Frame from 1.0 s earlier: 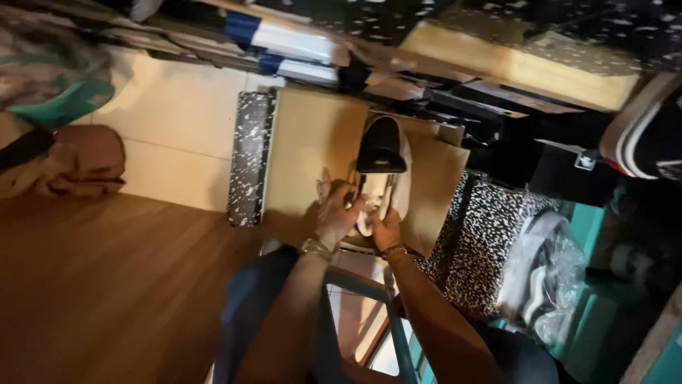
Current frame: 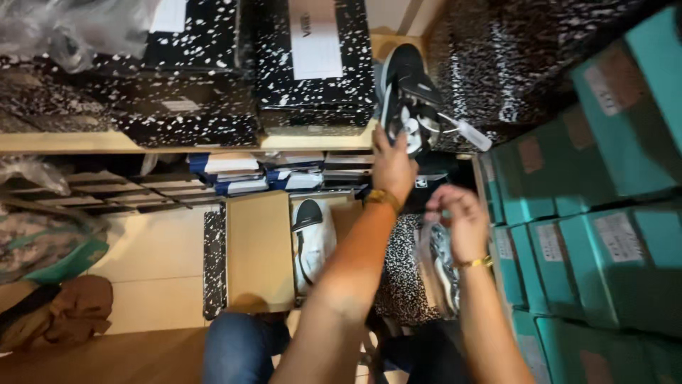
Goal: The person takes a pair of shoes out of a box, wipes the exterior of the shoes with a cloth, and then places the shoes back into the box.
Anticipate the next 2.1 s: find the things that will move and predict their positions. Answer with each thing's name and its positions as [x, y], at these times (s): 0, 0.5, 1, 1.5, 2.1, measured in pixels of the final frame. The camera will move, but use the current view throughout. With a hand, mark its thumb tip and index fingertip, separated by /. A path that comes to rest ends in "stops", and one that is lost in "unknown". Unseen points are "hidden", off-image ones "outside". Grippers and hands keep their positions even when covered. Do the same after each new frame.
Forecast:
black sneaker with white stripe: [406, 98] [380, 201] [340, 232] [306, 259] [316, 195]
grey cloth: hidden [390, 87] [387, 77] [395, 84] [443, 165]
left hand: [416, 170]/[407, 137] [356, 290]/[344, 264] unknown
right hand: [446, 202]/[438, 200] [420, 104]/[418, 112] [381, 94]/[398, 62] [416, 67]/[418, 71] [477, 146]/[450, 136]

